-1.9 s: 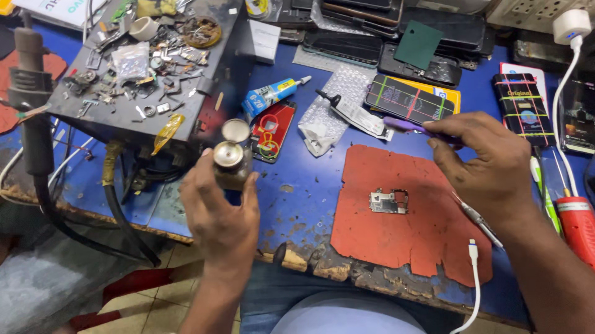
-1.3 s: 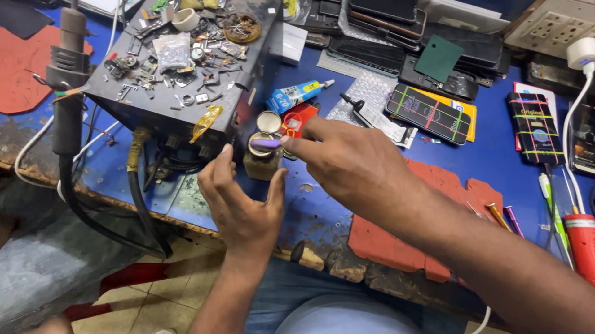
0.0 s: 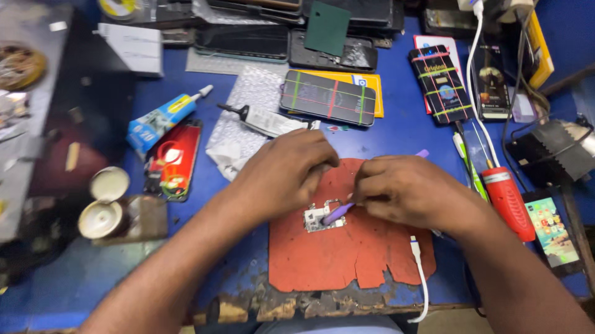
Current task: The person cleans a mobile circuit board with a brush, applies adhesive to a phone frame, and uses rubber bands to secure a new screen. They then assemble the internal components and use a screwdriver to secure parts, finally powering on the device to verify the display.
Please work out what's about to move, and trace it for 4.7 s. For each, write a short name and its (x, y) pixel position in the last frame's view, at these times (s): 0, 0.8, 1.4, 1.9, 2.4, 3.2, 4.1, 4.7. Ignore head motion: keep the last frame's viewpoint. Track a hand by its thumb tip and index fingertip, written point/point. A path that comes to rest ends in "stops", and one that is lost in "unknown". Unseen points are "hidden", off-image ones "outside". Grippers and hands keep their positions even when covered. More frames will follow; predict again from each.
purple cleaning brush: (344, 210) (342, 202) (340, 203) (335, 208) (334, 208) (348, 203) (334, 207) (330, 211)
left hand: (314, 173)/(327, 163) (299, 213)/(306, 204) (297, 209)/(304, 204) (294, 210)/(306, 201) (290, 202)/(297, 196) (289, 216)/(305, 205) (286, 211)/(302, 204) (287, 210)/(303, 203)
right hand: (367, 210)/(360, 201) (365, 203)/(354, 193) (366, 205)/(355, 194) (359, 208)/(349, 198) (358, 213)/(345, 203) (371, 205)/(358, 195) (362, 209)/(354, 197) (357, 214)/(349, 203)

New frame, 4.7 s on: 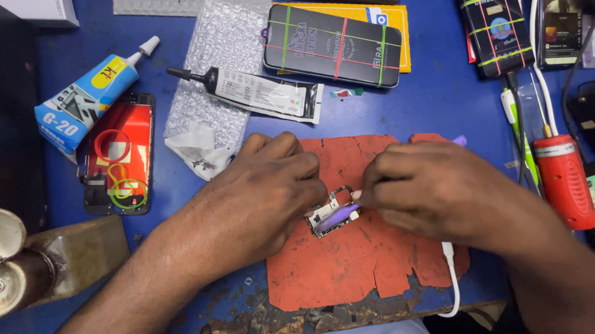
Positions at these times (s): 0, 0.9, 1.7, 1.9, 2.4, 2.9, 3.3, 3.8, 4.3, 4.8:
purple cleaning brush: (346, 212) (352, 211) (362, 203) (359, 197) (347, 209) (347, 217) (348, 217) (357, 214) (360, 198) (357, 200)
right hand: (382, 216)/(372, 203) (389, 221)/(373, 209) (396, 211)/(387, 200) (394, 206)/(383, 195) (382, 209)/(370, 198) (386, 222)/(366, 209) (382, 223)/(368, 210) (390, 222)/(380, 208) (392, 205)/(384, 193) (387, 208)/(378, 196)

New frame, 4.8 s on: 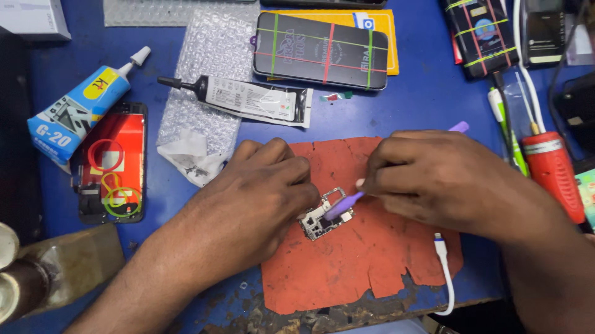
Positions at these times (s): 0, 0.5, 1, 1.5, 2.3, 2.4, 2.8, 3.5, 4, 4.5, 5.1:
purple cleaning brush: (350, 201) (352, 209) (442, 140) (472, 261) outside (492, 207) (365, 192) (357, 202) (352, 206) (347, 202) (361, 186)
phone circuit board: (325, 216) (319, 216) (330, 209) (335, 213) (339, 215) (341, 214) (339, 213) (333, 202) (333, 207) stops
white charging cable: (448, 276) (448, 276) (448, 276) (467, 311) (558, 56) stops
left hand: (284, 225)/(309, 207) (271, 216)/(296, 207) (286, 210)/(304, 197) (296, 213)/(320, 200) (309, 212)/(323, 203) (311, 212)/(323, 202) (311, 209)/(320, 203) stops
right hand: (378, 208)/(369, 197) (386, 213)/(377, 198) (467, 157)/(462, 135) (461, 279)/(459, 242) (546, 256)/outside (502, 243)/(505, 200) (383, 190)/(383, 182) (390, 184)/(391, 179) (378, 199)/(386, 189) (378, 188)/(380, 185) (381, 184)/(385, 177)

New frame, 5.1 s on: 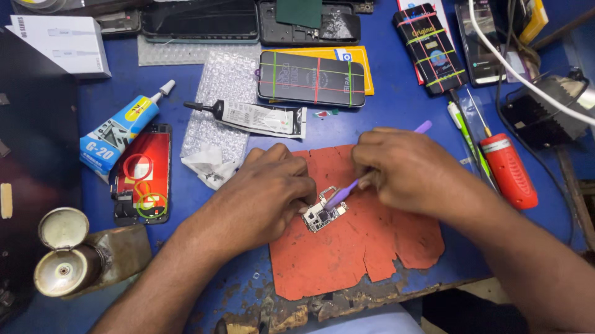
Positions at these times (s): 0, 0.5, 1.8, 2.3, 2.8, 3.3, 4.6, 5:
purple cleaning brush: (346, 191) (340, 198) (340, 196) (330, 208) (333, 211) (337, 212) (330, 215) (344, 195)
phone circuit board: (324, 212) (323, 210) (320, 205) (316, 203) (316, 206) (319, 205) (319, 205) (314, 202)
left hand: (302, 210)/(310, 205) (297, 212)/(306, 205) (294, 209)/(305, 201) (291, 211)/(303, 201) (289, 211)/(300, 204) (288, 196)/(304, 186) (287, 192)/(298, 182) (286, 205)/(297, 201)
right hand: (362, 189)/(365, 182) (360, 192)/(363, 185) (362, 195)/(364, 186) (359, 199)/(358, 192) (363, 200)/(362, 192) (364, 200)/(366, 193) (362, 202)/(357, 195) (363, 195)/(364, 186)

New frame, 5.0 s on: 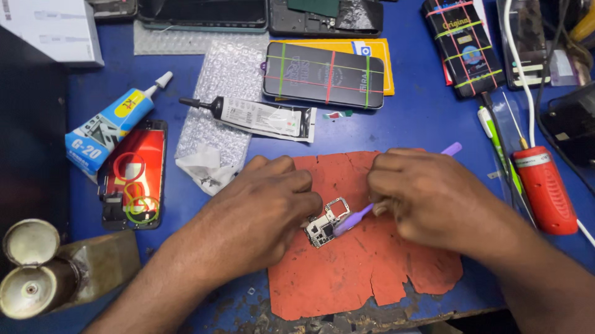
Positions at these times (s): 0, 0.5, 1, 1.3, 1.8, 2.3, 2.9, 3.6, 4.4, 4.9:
purple cleaning brush: (359, 215) (358, 210) (348, 218) (351, 216) (342, 229) (345, 230) (360, 220) (345, 227) (355, 224) (359, 224)

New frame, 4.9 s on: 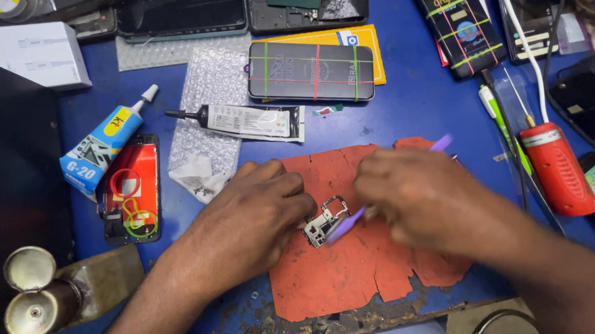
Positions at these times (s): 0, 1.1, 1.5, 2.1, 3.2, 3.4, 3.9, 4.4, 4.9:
purple cleaning brush: (352, 219) (358, 207) (334, 233) (338, 223) (348, 217) (339, 232) (339, 221) (340, 217) (344, 216)
right hand: (384, 208)/(378, 201) (385, 208)/(383, 197) (372, 219)/(368, 209) (369, 216)/(364, 207) (374, 218)/(370, 207) (375, 217)/(370, 209) (376, 210)/(374, 203) (368, 211)/(366, 207) (370, 220)/(364, 212)

